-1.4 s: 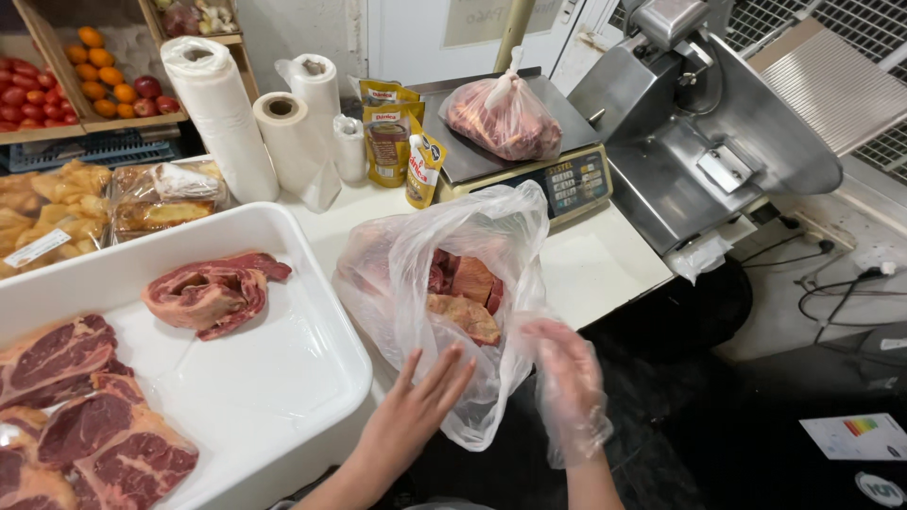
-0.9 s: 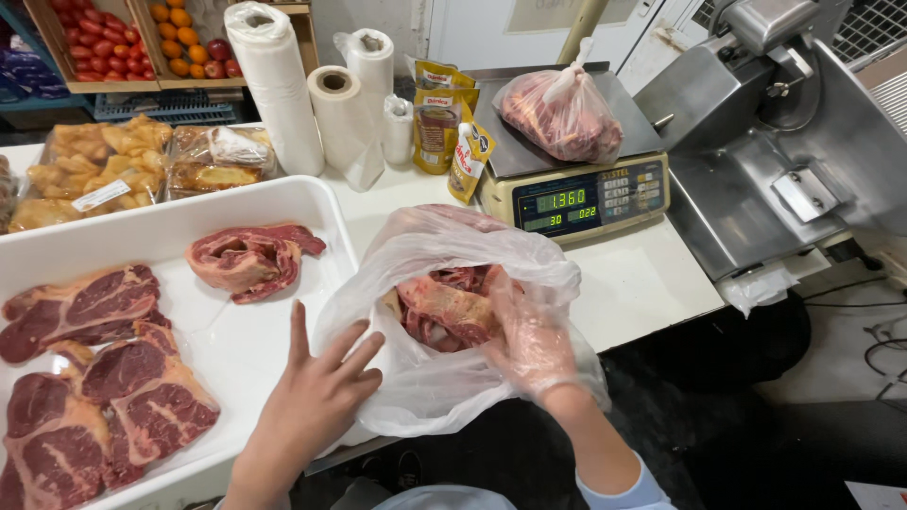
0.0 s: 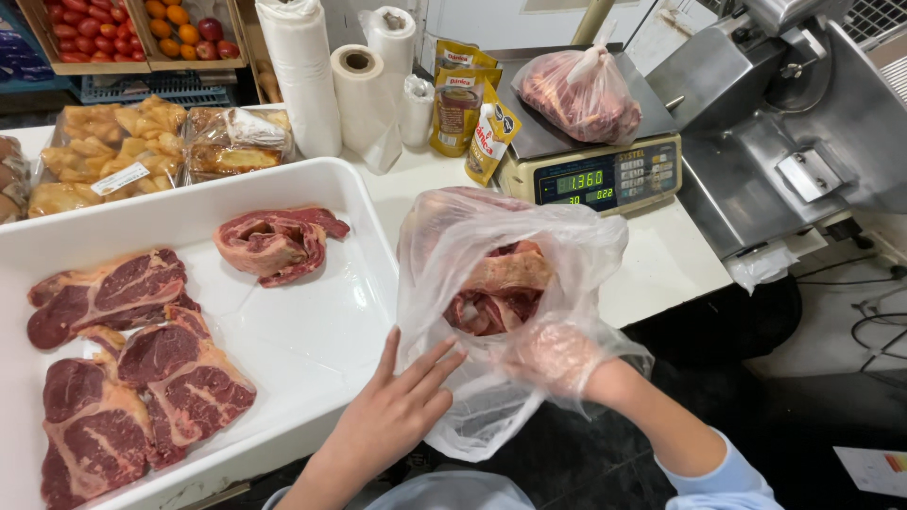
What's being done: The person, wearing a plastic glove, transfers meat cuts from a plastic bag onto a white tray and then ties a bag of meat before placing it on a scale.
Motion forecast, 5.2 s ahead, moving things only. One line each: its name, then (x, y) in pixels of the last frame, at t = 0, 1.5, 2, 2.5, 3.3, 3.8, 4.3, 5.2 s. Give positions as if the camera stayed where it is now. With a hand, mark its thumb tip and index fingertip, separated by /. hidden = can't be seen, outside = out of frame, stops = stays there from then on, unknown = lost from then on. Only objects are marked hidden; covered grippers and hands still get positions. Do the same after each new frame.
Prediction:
long strip of beef ribs: (503, 273) (507, 305) (555, 291) (568, 281) (693, 187) hidden hidden (474, 282)
left hand: (434, 397)/(430, 414) (447, 421)/(447, 441) (446, 426)/(449, 437) (457, 428)/(454, 441) (471, 403)/(479, 410) (488, 410)/(503, 409) (462, 411)/(503, 406) (440, 389)/(449, 398)
right hand: (506, 370)/(517, 362) (536, 316)/(535, 311) (583, 277)/(591, 257) (607, 253)/(621, 234) outside unknown

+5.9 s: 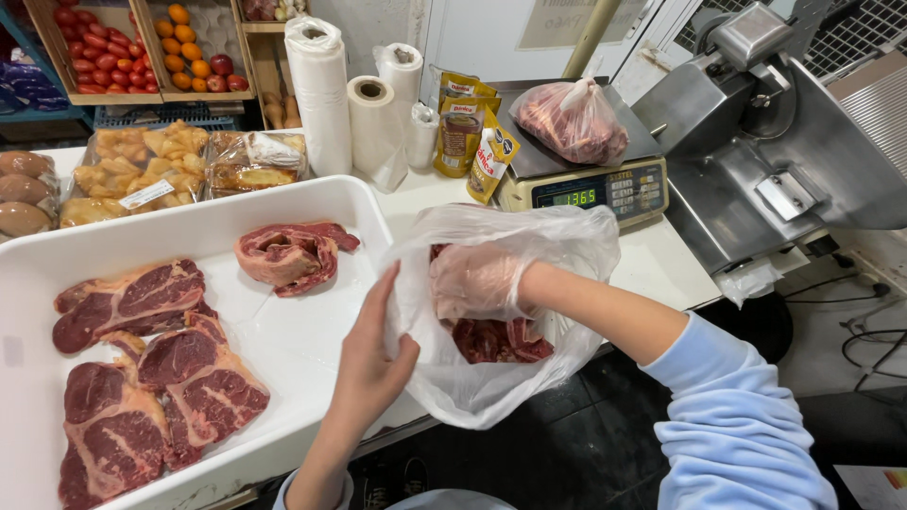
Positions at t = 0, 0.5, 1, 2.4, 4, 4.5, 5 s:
translucent white plastic bag of meat cuts: (496, 312) (488, 307) (487, 299) (491, 320) (497, 308) (520, 283) (511, 331)
beef cut with a pale fat edge: hidden hidden (479, 272) (448, 304) (479, 255) (523, 229) (487, 327)
left hand: (404, 347)/(394, 274) (394, 368)/(397, 281) (392, 362)/(383, 265) (396, 396)/(395, 302) (418, 372)/(388, 271) (434, 354)/(411, 249) (451, 384)/(427, 279)
right hand: (438, 317)/(438, 301) (446, 283)/(442, 280) (516, 289)/(513, 281) (482, 306)/(494, 303) (512, 230)/(510, 223) (574, 171)/(539, 145) (487, 307)/(479, 275)

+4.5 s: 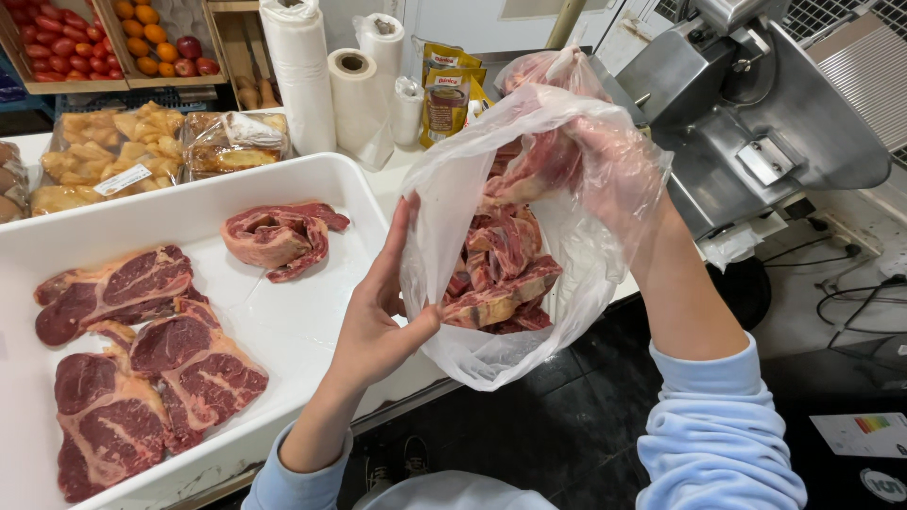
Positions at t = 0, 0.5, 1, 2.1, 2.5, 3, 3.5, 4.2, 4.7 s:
translucent white plastic bag of meat cuts: (517, 241) (510, 290) (502, 273) (474, 252) (484, 257) (513, 266) (525, 275) (507, 262) (514, 257)
beef cut with a pale fat edge: (527, 170) (486, 286) (456, 313) stops
long red strip of beef: hidden hidden hidden hidden hidden hidden (477, 238) (454, 239) (464, 219)
left hand: (434, 316)/(406, 212) (453, 345)/(425, 241) (441, 345)/(387, 246) (423, 332)/(386, 242) (427, 332)/(396, 239) (445, 332)/(415, 239) (457, 328)/(425, 233) (443, 341)/(409, 231) (444, 328)/(410, 221)
right hand: (567, 126)/(531, 103) (482, 274)/(472, 244) (466, 269)/(468, 251) (452, 215)/(460, 211) (450, 203)/(451, 205) (455, 208)/(443, 206) (506, 219)/(502, 201) (442, 269)/(446, 234) (494, 221)/(473, 200)

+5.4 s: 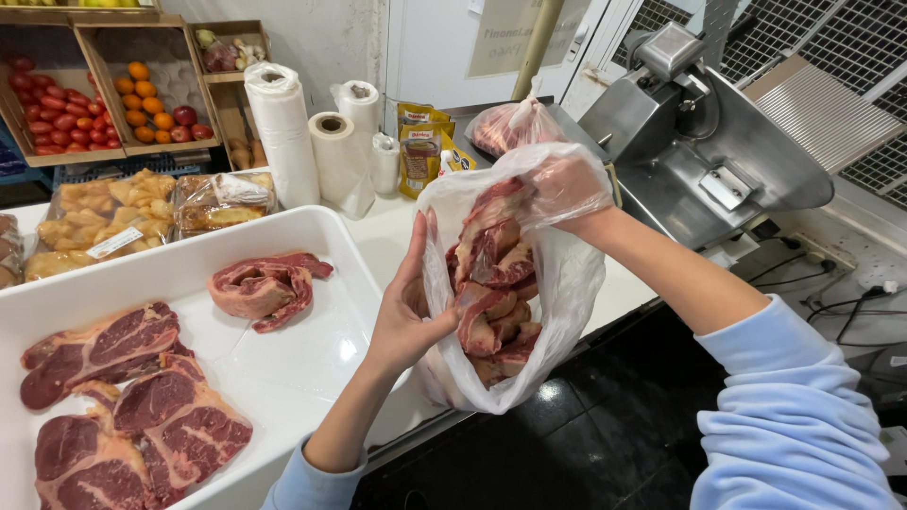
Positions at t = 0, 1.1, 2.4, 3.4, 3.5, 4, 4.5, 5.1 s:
translucent white plastic bag of meat cuts: (503, 280) (472, 269) (464, 281) (471, 299) (469, 306) (463, 306) (471, 309) (463, 304)
long red strip of beef: (492, 227) (450, 280) (470, 236) (523, 208) (530, 193) (522, 249) (477, 301) (486, 292)
left hand: (461, 319)/(420, 220) (434, 361)/(405, 270) (414, 340)/(376, 251) (422, 355)/(390, 270) (427, 357)/(392, 269) (419, 348)/(367, 263) (433, 384)/(391, 281) (434, 373)/(410, 277)
right hand: (518, 198)/(527, 185) (467, 283)/(431, 269) (477, 230)/(506, 215) (580, 88)/(610, 93) (584, 78)/(621, 86) (521, 192)/(540, 180) (456, 265)/(456, 263) (466, 318)/(472, 307)

